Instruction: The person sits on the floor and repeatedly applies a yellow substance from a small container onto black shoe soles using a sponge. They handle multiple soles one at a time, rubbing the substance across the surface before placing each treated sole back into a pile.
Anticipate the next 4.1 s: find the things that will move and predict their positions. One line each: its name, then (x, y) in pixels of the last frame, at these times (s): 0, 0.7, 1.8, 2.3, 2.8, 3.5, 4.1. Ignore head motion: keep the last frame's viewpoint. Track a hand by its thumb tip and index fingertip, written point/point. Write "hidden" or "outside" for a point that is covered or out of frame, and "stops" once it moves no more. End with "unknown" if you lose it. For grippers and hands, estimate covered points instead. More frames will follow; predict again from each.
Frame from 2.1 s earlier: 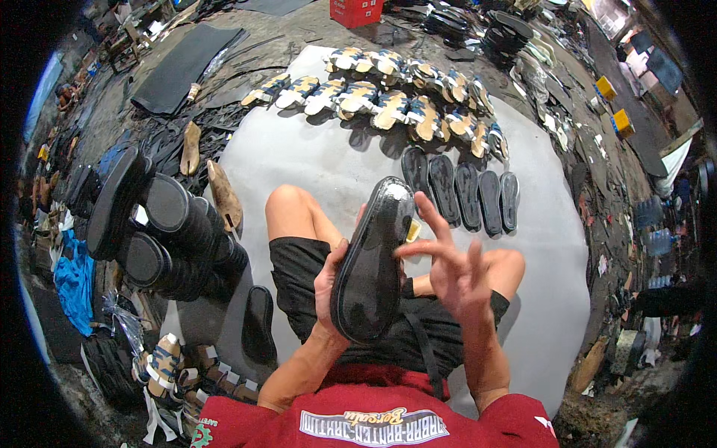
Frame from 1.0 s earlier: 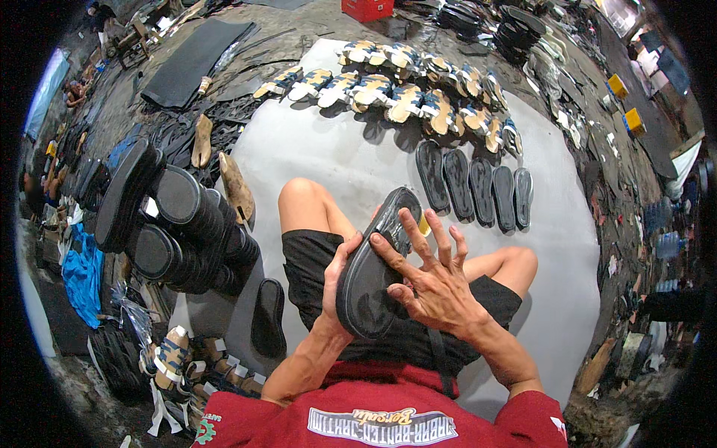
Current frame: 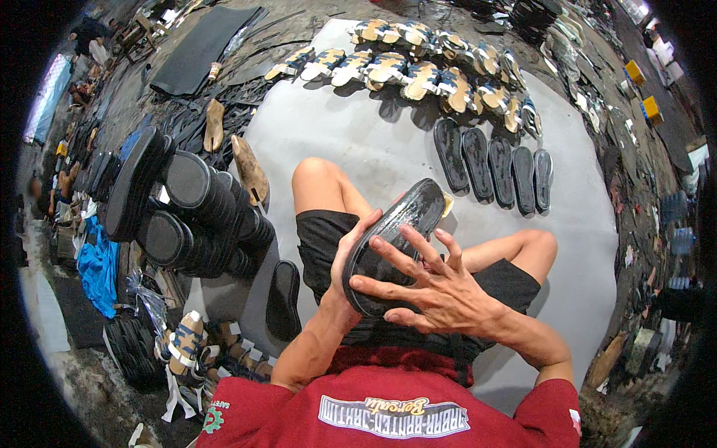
black shoe sole: (394, 244) (381, 239) (365, 219) (385, 231) (362, 230) (408, 146) (426, 145)
left hand: (365, 232)/(398, 208) (353, 214)/(392, 210) (332, 206)/(377, 191) (352, 222)/(384, 211) (328, 218)/(362, 211) (393, 142)/(402, 135) (399, 140)/(392, 123)
right hand: (384, 316)/(357, 284) (388, 299)/(370, 273) (475, 195)/(435, 200) (401, 260)/(387, 222) (392, 290)/(371, 260) (492, 216)/(486, 211) (480, 215)/(480, 209)

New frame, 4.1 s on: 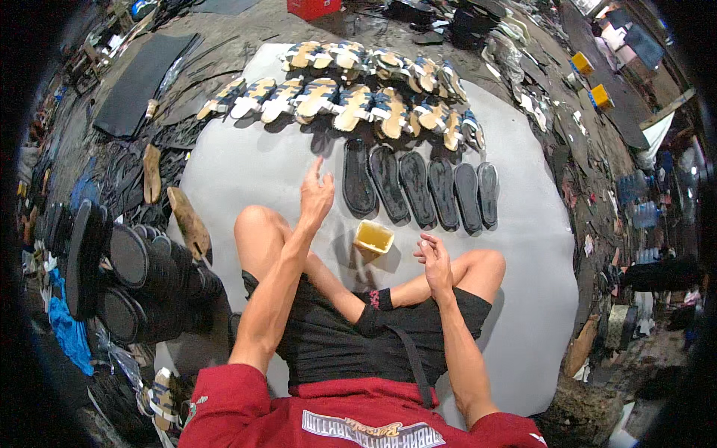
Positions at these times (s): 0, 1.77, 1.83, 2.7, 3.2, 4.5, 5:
black shoe sole: hidden (294, 317) (296, 318) (337, 285) (330, 286) (338, 324) (327, 329)
left hand: (329, 178)/(321, 160) (300, 326)/(255, 302) (301, 321)/(252, 295) (328, 305)/(323, 252) (332, 306)/(332, 256) (314, 277)/(351, 265) (307, 272)/(349, 269)
right hand: (422, 243)/(422, 235) (451, 215)/(407, 225) (464, 207)/(414, 216) (354, 320)/(365, 262) (341, 326)/(356, 262) (348, 299)/(338, 257) (351, 317)/(330, 282)

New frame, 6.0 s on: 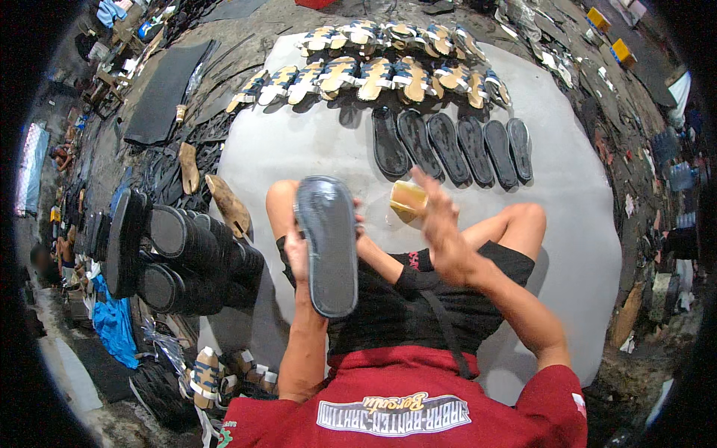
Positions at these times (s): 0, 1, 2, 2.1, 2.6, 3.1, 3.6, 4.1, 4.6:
black shoe sole: (329, 246) (352, 227) (352, 238) (351, 239) (352, 237) (365, 251) (373, 243) (352, 256) (369, 284)
left hand: (289, 211)/(341, 197) (320, 221)/(354, 207) (328, 227)/(357, 214) (327, 226)/(357, 211) (328, 224)/(357, 213) (343, 261)/(357, 228) (325, 252)/(349, 218) (299, 246)/(330, 200) (321, 236)/(355, 208)
right hand: (406, 230)/(392, 200) (421, 219)/(364, 220) (372, 272)/(347, 237) (369, 278)/(344, 243) (360, 307)/(331, 273) (367, 318)/(334, 298) (380, 281)/(386, 189) (349, 282)/(343, 224) (359, 278)/(342, 228)

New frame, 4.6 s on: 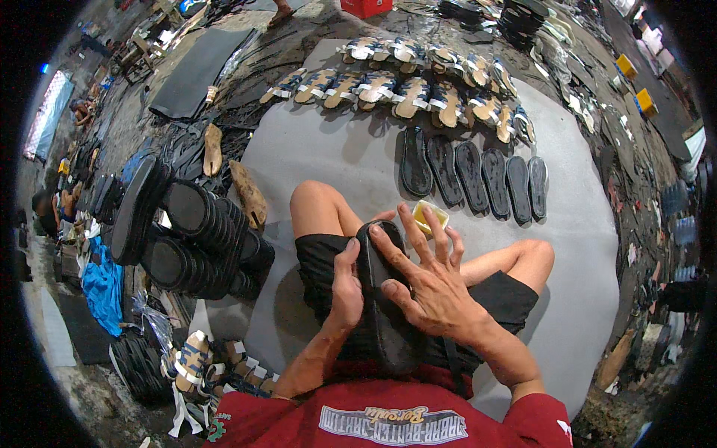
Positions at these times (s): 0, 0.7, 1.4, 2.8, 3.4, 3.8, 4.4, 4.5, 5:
black shoe sole: (389, 293) (370, 303) (365, 262) (374, 258) (373, 256) (353, 246) (353, 242) (360, 243) (365, 246)
left hand: (351, 239)/(386, 219) (354, 224)/(385, 228) (319, 236)/(356, 223) (345, 240)/(385, 228) (342, 238)/(379, 227) (320, 231)/(371, 217) (318, 235)/(362, 216) (326, 234)/(372, 216) (329, 238)/(370, 226)
right hand: (382, 285)/(373, 235) (391, 286)/(375, 244) (435, 227)/(430, 218) (394, 260)/(383, 219) (372, 308)/(352, 273) (438, 221)/(434, 212) (463, 216)/(432, 222) (470, 216)/(420, 215) (393, 273)/(380, 234)

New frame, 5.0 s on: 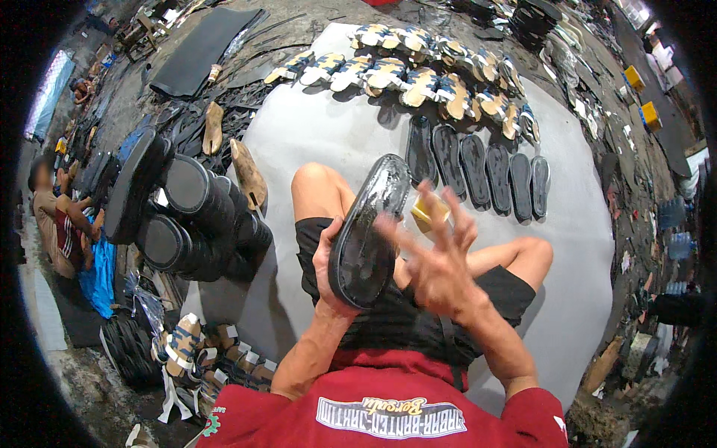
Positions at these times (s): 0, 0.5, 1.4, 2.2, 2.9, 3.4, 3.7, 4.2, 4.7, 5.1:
black shoe sole: (369, 232) (370, 241) (379, 252) (370, 245) (365, 216) (388, 140) (393, 147) stops
small stack of black soles: (137, 186) (137, 186) (137, 186) (137, 186) (137, 186) (137, 186) (137, 186) (137, 186) (141, 174) (116, 193)
left hand: (333, 221)/(376, 211) (343, 220)/(383, 211) (350, 229)/(375, 223) (343, 219)/(383, 213) (325, 212)/(363, 204) (373, 138)/(380, 129) (365, 140)/(364, 139) (293, 155)/(266, 123) (147, 215)/(115, 179) (135, 244)/(99, 205)
right hand: (397, 261)/(386, 220) (381, 264)/(370, 224) unknown

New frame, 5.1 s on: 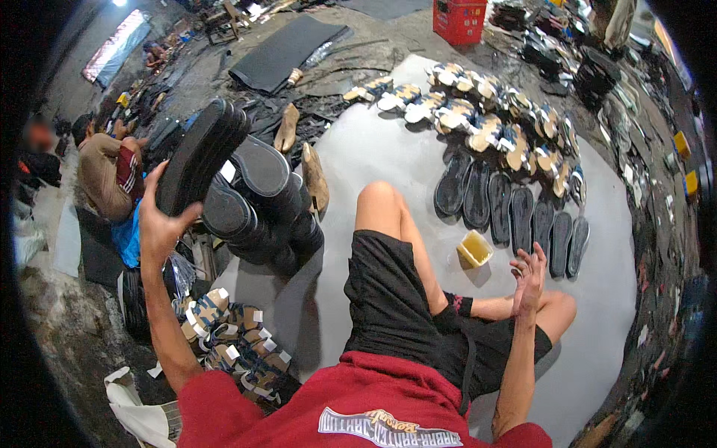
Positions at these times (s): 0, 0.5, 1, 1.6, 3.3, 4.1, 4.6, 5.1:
small stack of black soles: (202, 157) (313, 291) (328, 297) stops
black shoe sole: hidden hidden (289, 292) (386, 259) (427, 277) (419, 291) (409, 292) (409, 257)
left hand: (200, 208)/(172, 163) (308, 319)/(282, 296) (288, 318)/(248, 288) (353, 221)/(405, 212) (406, 259)/(437, 249) (411, 234)/(448, 235) (412, 234)/(450, 242) (385, 209)/(428, 210)
right hand: (533, 258)/(533, 245) (467, 265)/(474, 249) (494, 248)/(493, 242) (498, 247)/(486, 260) (433, 270)/(447, 225) (445, 270)/(440, 233) (445, 284)/(433, 248) (445, 303)/(431, 267)

